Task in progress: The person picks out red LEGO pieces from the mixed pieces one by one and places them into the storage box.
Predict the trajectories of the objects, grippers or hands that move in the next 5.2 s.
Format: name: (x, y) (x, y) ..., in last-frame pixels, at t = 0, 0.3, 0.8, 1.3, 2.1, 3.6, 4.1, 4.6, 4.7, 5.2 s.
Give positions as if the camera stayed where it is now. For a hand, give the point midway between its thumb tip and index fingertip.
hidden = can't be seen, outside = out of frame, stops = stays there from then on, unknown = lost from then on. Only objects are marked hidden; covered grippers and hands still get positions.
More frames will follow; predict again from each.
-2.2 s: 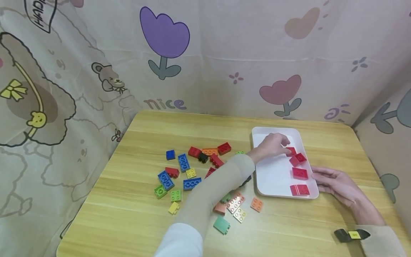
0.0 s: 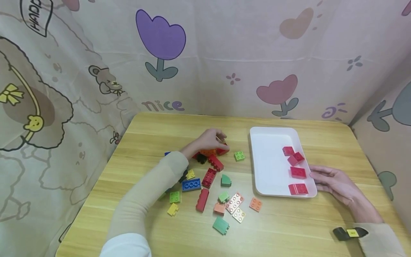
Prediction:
short red brick: (222, 150) (223, 148) (223, 148) (223, 147) (231, 141) (268, 142) (280, 139) (284, 138) (284, 138) (281, 141)
left hand: (224, 143) (222, 147) (221, 149) (221, 147) (229, 141) (267, 142) (278, 140) (282, 138) (283, 138) (281, 141)

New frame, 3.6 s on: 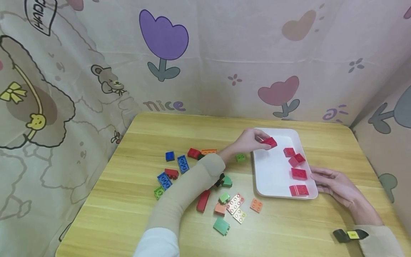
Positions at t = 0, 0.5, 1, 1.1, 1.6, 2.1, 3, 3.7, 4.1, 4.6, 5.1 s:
short red brick: (270, 143) (281, 140) (285, 139) stops
left hand: (268, 143) (280, 141) (284, 139) (284, 139) (282, 142) (284, 141) (287, 131) (264, 137) (245, 142) (225, 152) (218, 163)

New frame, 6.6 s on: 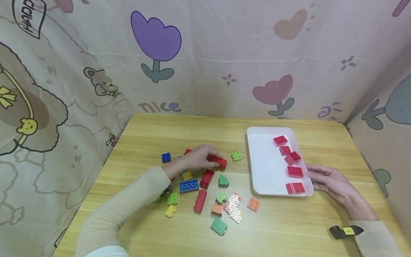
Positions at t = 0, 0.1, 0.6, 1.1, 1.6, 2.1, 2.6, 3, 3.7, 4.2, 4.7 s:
long red brick: (218, 162) (218, 161) (225, 156) (236, 152) (248, 150) (267, 166) (278, 173) (280, 179) (279, 183) (279, 188) (278, 189)
left hand: (217, 164) (218, 163) (224, 158) (235, 152) (246, 150) (264, 166) (276, 174) (280, 180) (281, 185) (281, 191) (281, 186)

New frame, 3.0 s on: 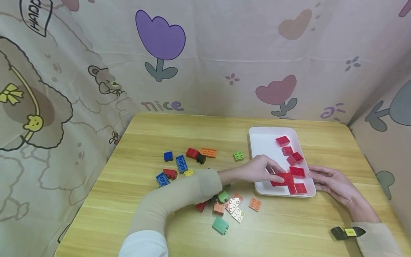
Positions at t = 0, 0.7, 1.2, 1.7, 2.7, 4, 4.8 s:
long red brick: (283, 179) (281, 183) (281, 188) stops
left hand: (283, 180) (283, 185) (283, 191) (283, 186) (238, 163) (210, 177) (214, 170)

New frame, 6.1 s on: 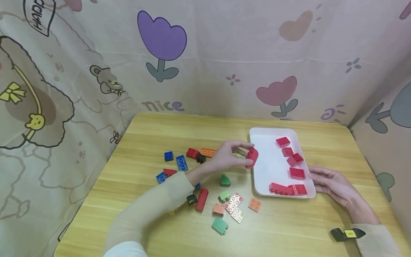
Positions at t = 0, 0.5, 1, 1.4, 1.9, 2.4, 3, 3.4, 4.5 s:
red curved brick: (251, 158) (269, 166) (279, 171) (282, 175) (282, 179) stops
left hand: (251, 155) (269, 164) (280, 171) (285, 176) (284, 181) (284, 178) (266, 159) (242, 156) (196, 187)

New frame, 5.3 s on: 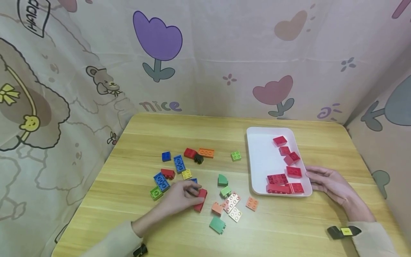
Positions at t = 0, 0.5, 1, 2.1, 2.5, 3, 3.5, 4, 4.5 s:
long red brick: (200, 200) (202, 201) (206, 197) (229, 171) (241, 166) (258, 165) (267, 166) (271, 165) (276, 167)
left hand: (199, 197) (202, 199) (204, 194) (227, 167) (240, 162) (258, 162) (268, 164) (273, 165) (279, 167)

